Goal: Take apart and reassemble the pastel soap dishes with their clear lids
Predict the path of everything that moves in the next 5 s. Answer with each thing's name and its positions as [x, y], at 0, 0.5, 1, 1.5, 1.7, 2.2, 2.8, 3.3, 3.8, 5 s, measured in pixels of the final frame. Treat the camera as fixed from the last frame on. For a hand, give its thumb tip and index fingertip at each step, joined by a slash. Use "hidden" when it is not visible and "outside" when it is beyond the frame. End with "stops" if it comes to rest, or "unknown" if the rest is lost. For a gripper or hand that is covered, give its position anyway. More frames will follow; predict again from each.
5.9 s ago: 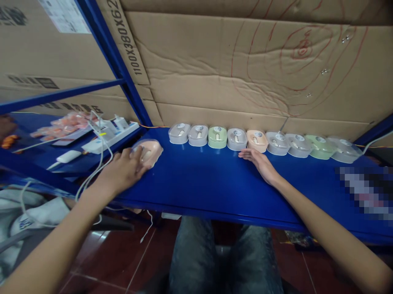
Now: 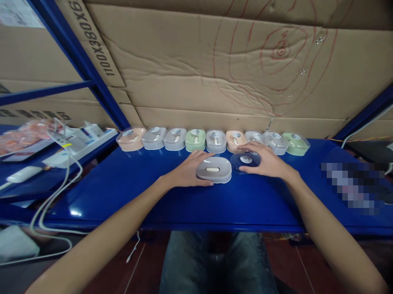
gray slotted soap dish shell: [214, 170] [212, 169] [205, 169] [209, 176] [211, 177] [213, 173] [213, 173] [213, 172] [214, 172] [274, 157]
left hand: [214, 187]/[218, 156] [206, 178]/[208, 160] [204, 165]/[210, 155] [207, 168]/[215, 151] [208, 186]/[215, 157] [209, 191]/[217, 157] [209, 191]/[216, 155] [209, 191]/[215, 152] [208, 190]/[214, 151] [205, 183]/[210, 151]
right hand: [239, 170]/[235, 151] [220, 188]/[218, 177] [219, 195]/[207, 179] [216, 194]/[210, 167] [216, 192]/[212, 167] [216, 187]/[213, 170] [216, 187]/[212, 170] [217, 185]/[212, 170] [218, 185]/[213, 168] [279, 164]/[280, 149]

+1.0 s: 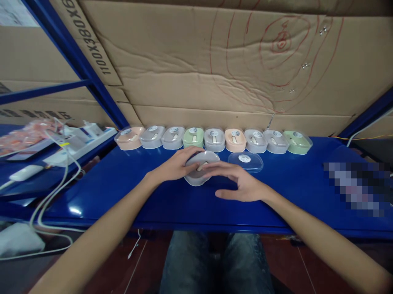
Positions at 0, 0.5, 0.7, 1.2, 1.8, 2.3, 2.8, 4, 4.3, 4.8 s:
gray slotted soap dish shell: [201, 168] [206, 175] [208, 176] [210, 172] [211, 172] [211, 172] [211, 171] [274, 157] [291, 164] [285, 164]
cream base of gray soap dish: [201, 170] [205, 177] [207, 178] [209, 174] [210, 173] [209, 173] [209, 174] [203, 169] stops
left hand: [201, 164]/[208, 153] [204, 167]/[213, 150] [204, 186]/[213, 156] [206, 190]/[214, 156] [206, 191]/[214, 154] [206, 190]/[212, 151] [206, 190]/[211, 149] [202, 182]/[207, 150] stops
right hand: [215, 195]/[202, 179] [213, 194]/[207, 166] [213, 192]/[209, 167] [213, 187]/[210, 169] [213, 186]/[209, 169] [214, 185]/[209, 169] [215, 184]/[210, 167] [279, 164]/[280, 148] [295, 170]/[296, 154] [292, 173]/[284, 157]

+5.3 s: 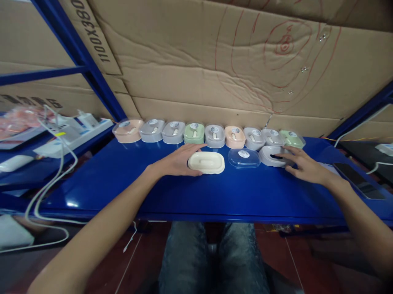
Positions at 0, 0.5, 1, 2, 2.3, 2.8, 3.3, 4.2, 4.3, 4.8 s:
gray slotted soap dish shell: [274, 156] [274, 156] [275, 158] [220, 152] [207, 156] [206, 160] stops
cream base of gray soap dish: [206, 163] [205, 163] [206, 163] [198, 167] [198, 167] [198, 167] [198, 167] [200, 162] stops
left hand: [202, 176]/[207, 146] [202, 175]/[207, 145] [203, 175]/[207, 145] [199, 148]/[203, 136] [205, 167]/[205, 136] [203, 175]/[208, 144] [203, 175]/[208, 145] [202, 174]/[207, 141] stops
right hand: [284, 165]/[274, 155] [280, 166]/[274, 159] [280, 169]/[276, 158] [220, 169]/[221, 141] [207, 172]/[207, 146] [207, 176]/[205, 150] [207, 175]/[206, 148] [207, 171]/[204, 148] stops

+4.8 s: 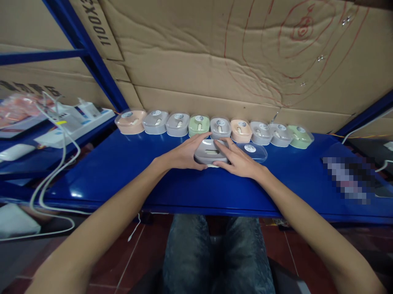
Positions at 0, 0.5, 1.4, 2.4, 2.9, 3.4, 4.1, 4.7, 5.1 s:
clear lid of gray soap dish: [253, 152] [253, 152] [253, 152] [249, 151] [234, 141] [223, 151] stops
gray slotted soap dish shell: [211, 152] [212, 153] [212, 154] [212, 155] [220, 157] stops
cream base of gray soap dish: [211, 154] [212, 154] [213, 156] [214, 156] [223, 157] stops
left hand: [207, 168]/[214, 133] [209, 169]/[215, 137] [208, 170]/[215, 143] [208, 170]/[213, 142] [214, 170]/[217, 134] [217, 170]/[217, 132] [216, 169]/[218, 139] [218, 172]/[219, 137] [218, 172]/[221, 137]
right hand: [213, 164]/[210, 142] [214, 165]/[210, 142] [214, 167]/[209, 145] [247, 163]/[241, 146] [225, 155]/[225, 135] [216, 165]/[215, 144] [215, 167]/[214, 145] [215, 167]/[215, 145] [216, 169]/[217, 144]

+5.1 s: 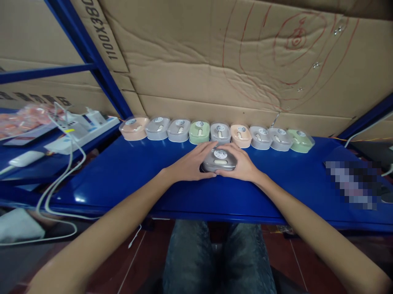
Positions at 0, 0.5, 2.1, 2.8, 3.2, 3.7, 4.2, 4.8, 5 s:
clear lid of gray soap dish: [220, 158] [219, 160] hidden [106, 156] stops
gray slotted soap dish shell: [219, 162] [219, 165] hidden [106, 161] stops
clear lid of green soap dish: [301, 138] [301, 138] [296, 135] [307, 152] [276, 166] [227, 163] [229, 162] [266, 156] [263, 157]
green slotted soap dish shell: [301, 142] [301, 142] [296, 138] [306, 156] [275, 170] [227, 166] stops
left hand: [218, 177]/[221, 142] [217, 178]/[226, 154] unknown
right hand: [216, 174]/[217, 149] [222, 165]/[223, 144] [279, 139]/[290, 122] [297, 158]/[313, 147] [271, 179]/[276, 159] [227, 181]/[219, 154] [226, 180]/[221, 155] [263, 166]/[261, 146] [260, 169]/[257, 150]

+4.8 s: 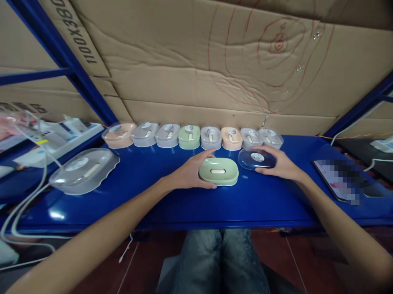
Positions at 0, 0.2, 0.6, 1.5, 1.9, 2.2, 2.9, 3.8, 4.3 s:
green slotted soap dish shell: [219, 171] [219, 171] [219, 171] [218, 170] [220, 168] [226, 157] [238, 144] [232, 150] [222, 163]
left hand: [218, 189]/[220, 149] [217, 190]/[220, 150] [218, 189]/[220, 152] [217, 188]/[220, 152] [218, 187]/[217, 148] [219, 187]/[215, 144] [214, 186]/[217, 148] [215, 187]/[217, 150] [216, 184]/[213, 140]
right hand: [255, 168]/[252, 148] [252, 171]/[249, 152] [252, 171]/[247, 150] [217, 184]/[212, 163] [218, 179]/[215, 162] [227, 163]/[225, 154] [252, 145]/[231, 139] [239, 152]/[229, 152] [223, 172]/[220, 160]

